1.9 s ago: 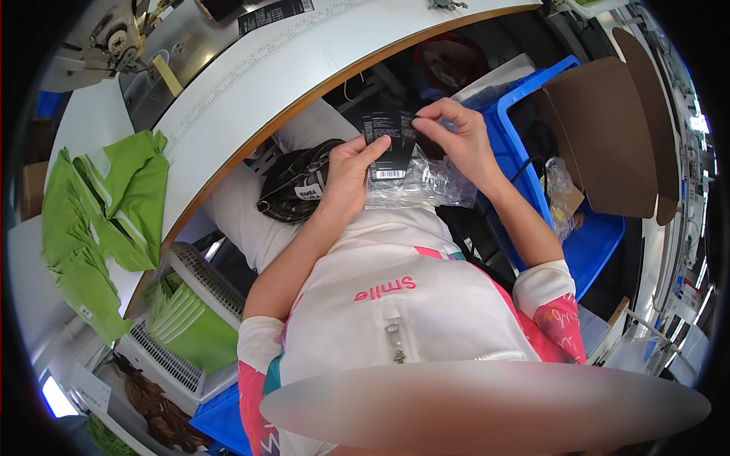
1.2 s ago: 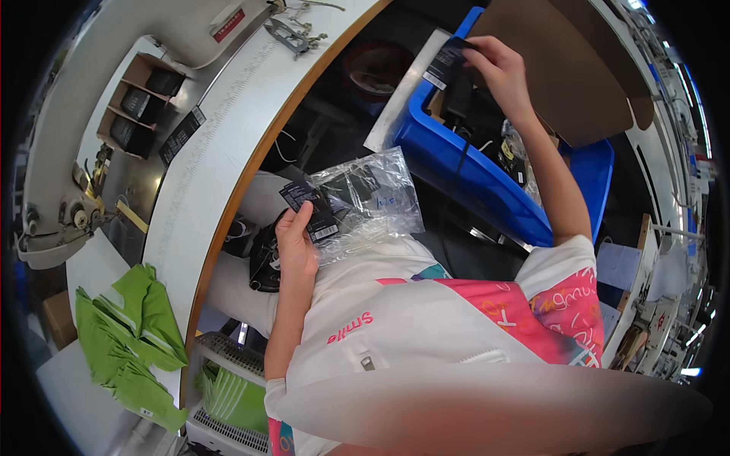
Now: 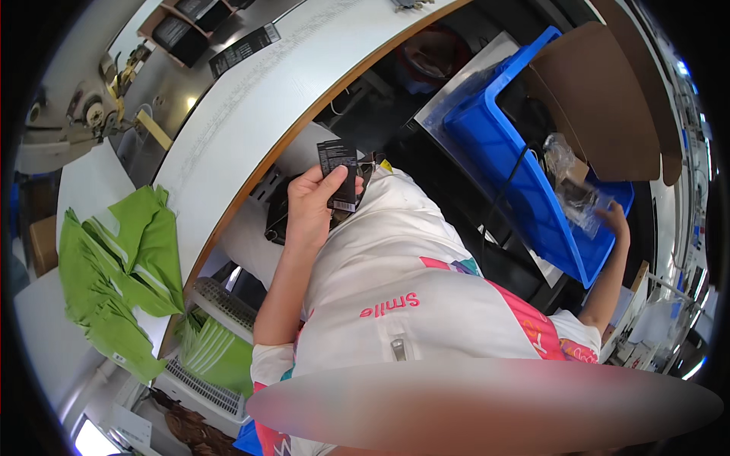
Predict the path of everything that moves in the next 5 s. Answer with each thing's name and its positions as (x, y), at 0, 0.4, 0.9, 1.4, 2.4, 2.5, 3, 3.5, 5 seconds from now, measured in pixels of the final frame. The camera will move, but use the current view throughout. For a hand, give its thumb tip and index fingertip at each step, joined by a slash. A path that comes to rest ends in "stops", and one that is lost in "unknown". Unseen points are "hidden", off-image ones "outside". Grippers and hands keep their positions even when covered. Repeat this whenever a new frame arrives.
stack of black care labels: (339, 174) (344, 191) (146, 247) (132, 234) (112, 362) (102, 376) (147, 203) (155, 163) (148, 178)
dark pouch with plaid lining: (282, 213) (282, 213) (282, 213) (294, 198) (111, 287) (112, 281) (97, 272) stops
green garment with white trim: (141, 246) (141, 246) (136, 261) (136, 246) (113, 336) stops
left hand: (340, 165)/(349, 164) (336, 193)/(346, 183) (144, 248)/(138, 239) (126, 234)/(137, 224) (104, 361)/(106, 358) (97, 372)/(98, 367) (140, 202)/(149, 206) (151, 169)/(158, 172) (138, 174)/(144, 172)
right hand: (604, 201)/(607, 197) (385, 130)/(363, 110) (217, 124)/(196, 117) (316, 184)/(289, 168) (110, 265)/(107, 238) (112, 261)/(107, 232) (138, 170)/(141, 168) (162, 138)/(168, 140) (157, 133)/(157, 140)

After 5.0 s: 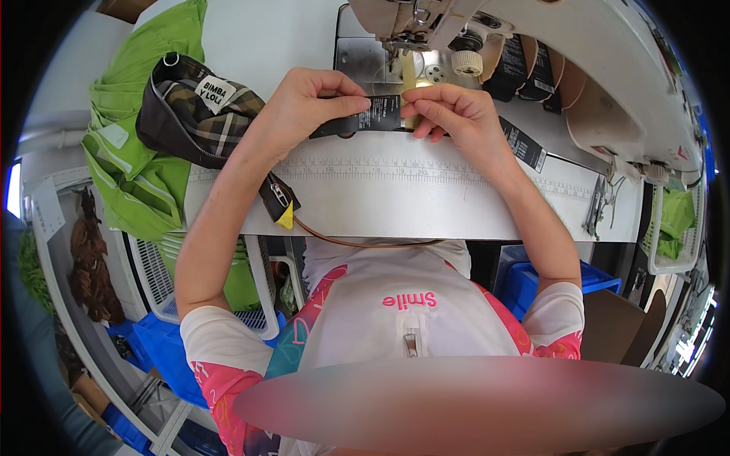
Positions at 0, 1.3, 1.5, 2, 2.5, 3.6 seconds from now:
stack of black care labels: (365, 115) (369, 116) (367, 116) (372, 111) (373, 110) (363, 80)
left hand: (368, 105)/(366, 104) (362, 101)/(359, 100) (357, 102)/(357, 99) (361, 97)/(360, 96) (365, 96)/(366, 99) (360, 67)/(353, 68)
right hand: (421, 101)/(406, 97) (411, 100)/(406, 104) (406, 101)/(400, 106) (421, 94)/(406, 97) (417, 99)/(409, 100) (442, 102)/(430, 79)

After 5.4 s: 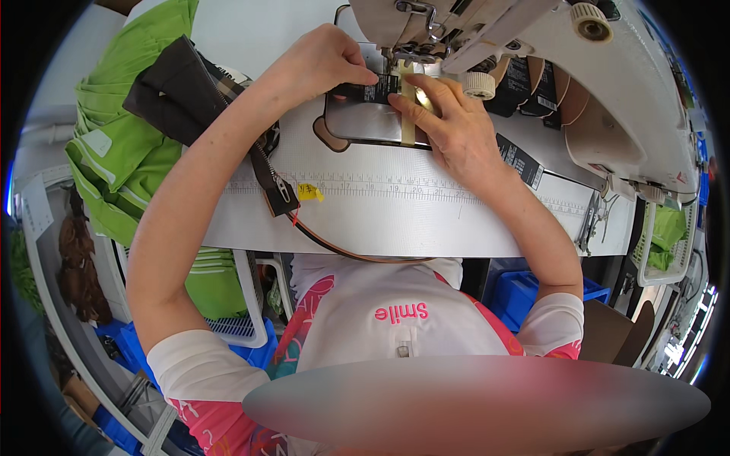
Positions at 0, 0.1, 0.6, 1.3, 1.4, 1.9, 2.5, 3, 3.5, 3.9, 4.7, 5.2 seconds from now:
stack of black care labels: (367, 89) (367, 90) (364, 84) (361, 82) (363, 81) (366, 82) (365, 80) (363, 78) (362, 73) (363, 68) (356, 61) (344, 59)
left hand: (373, 76)/(354, 78) (371, 75)/(353, 77) (370, 66)/(354, 67) (375, 70)/(369, 57) (375, 70)/(368, 59) (372, 69)/(356, 69) (370, 72)/(366, 59) (372, 66)/(372, 51) (371, 64)/(372, 42) (372, 60)/(386, 20) (393, 44)/(409, 24) (378, 44)/(379, 21)
right hand: (428, 122)/(395, 98) (425, 121)/(395, 98) (424, 114)/(397, 90) (423, 113)/(394, 90) (424, 113)/(396, 90) (436, 101)/(413, 80) (420, 111)/(395, 92) (416, 105)/(397, 88) (422, 102)/(391, 84) (418, 102)/(398, 85) (703, 165)/(702, 164) (693, 181)/(685, 172)

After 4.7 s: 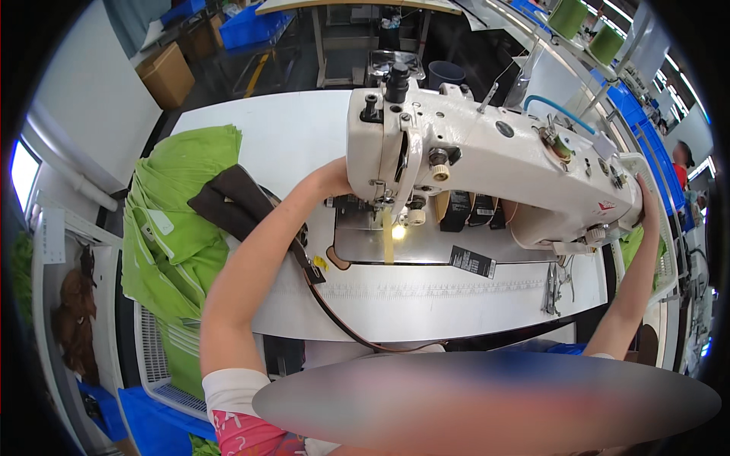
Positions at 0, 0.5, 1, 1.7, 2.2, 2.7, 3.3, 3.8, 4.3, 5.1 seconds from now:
stack of black care labels: (351, 203) (344, 200) (280, 156) (309, 297) (312, 294) (318, 299) (361, 345) (384, 344) (383, 344) (381, 349)
metal thread snips: (550, 287) (550, 287) (550, 287) (556, 271) (414, 288) (344, 273) (408, 285) (413, 336) (439, 325) (465, 311)
left hand: (375, 189)/(385, 172) (366, 188)/(367, 169) (291, 140)/(283, 139) (311, 269)/(311, 259) (313, 274)/(312, 262) (320, 284)/(319, 271) (372, 331)/(376, 304) (387, 341)/(392, 300) (389, 344)/(399, 298) (386, 346)/(396, 321)
right hand: (647, 171)/(648, 171) (645, 193)/(637, 192) (641, 194)/(646, 188) (552, 277)/(558, 270) (410, 296)/(418, 278) (350, 282)/(361, 267) (390, 309)/(395, 312) (413, 337)/(413, 341) (426, 330)/(432, 316) (447, 314)/(453, 296)

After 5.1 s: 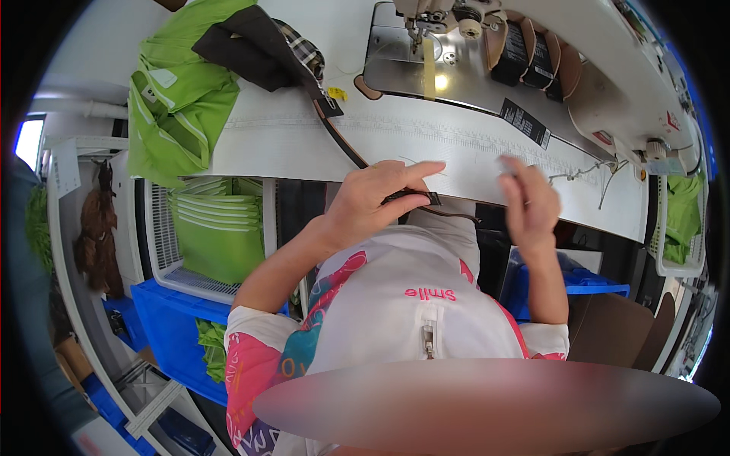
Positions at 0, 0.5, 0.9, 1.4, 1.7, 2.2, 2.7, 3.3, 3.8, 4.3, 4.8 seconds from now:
stack of black care labels: (413, 198) (376, 196) (445, 107) (426, 116) stops
dark pouch with plaid lining: (260, 49) (260, 49) (260, 55) (302, 89) (319, 93) (318, 103) (337, 117) (350, 117) (340, 123) (343, 127) (322, 136)
metal thread snips: (516, 180) (559, 156) stops
left hand: (417, 202)/(434, 170) (383, 165)/(383, 136) (290, 38)/(254, 58) (270, 122)/(287, 110) (294, 138)/(311, 115) (276, 143)/(255, 116) (343, 138)/(326, 78) (315, 143)/(309, 129) (344, 172)/(355, 146) (318, 155)/(314, 140) (340, 188)/(324, 156)
right hand: (493, 179)/(504, 157) (407, 185)/(404, 166) (450, 98)/(455, 84) (359, 108)/(361, 121) (398, 100)/(372, 104) (398, 111)/(377, 110) (397, 101)/(384, 106) (414, 108)/(399, 108) (404, 118)/(387, 110) (419, 118)/(397, 97) (393, 165)/(381, 116)

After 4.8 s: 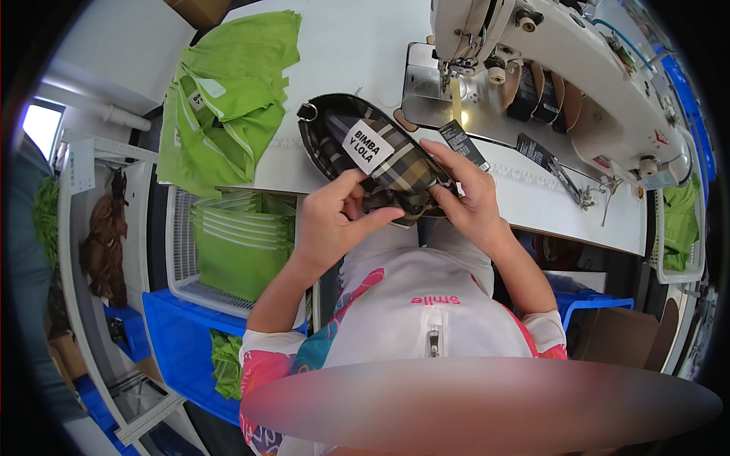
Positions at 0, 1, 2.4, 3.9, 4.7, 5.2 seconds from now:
dark pouch with plaid lining: (374, 157) (371, 144) (382, 136) (389, 136) (398, 130) (397, 127)
left hand: (386, 205)/(374, 175) (397, 191)/(393, 172) (390, 184)/(373, 139) (339, 178)/(349, 168) (357, 171)/(345, 154) (360, 165)/(356, 156)
right hand: (431, 186)/(427, 144) (423, 188)/(417, 180) (424, 194)/(427, 185) (379, 168)/(374, 157) (389, 142)/(384, 133) (387, 154)/(383, 142)

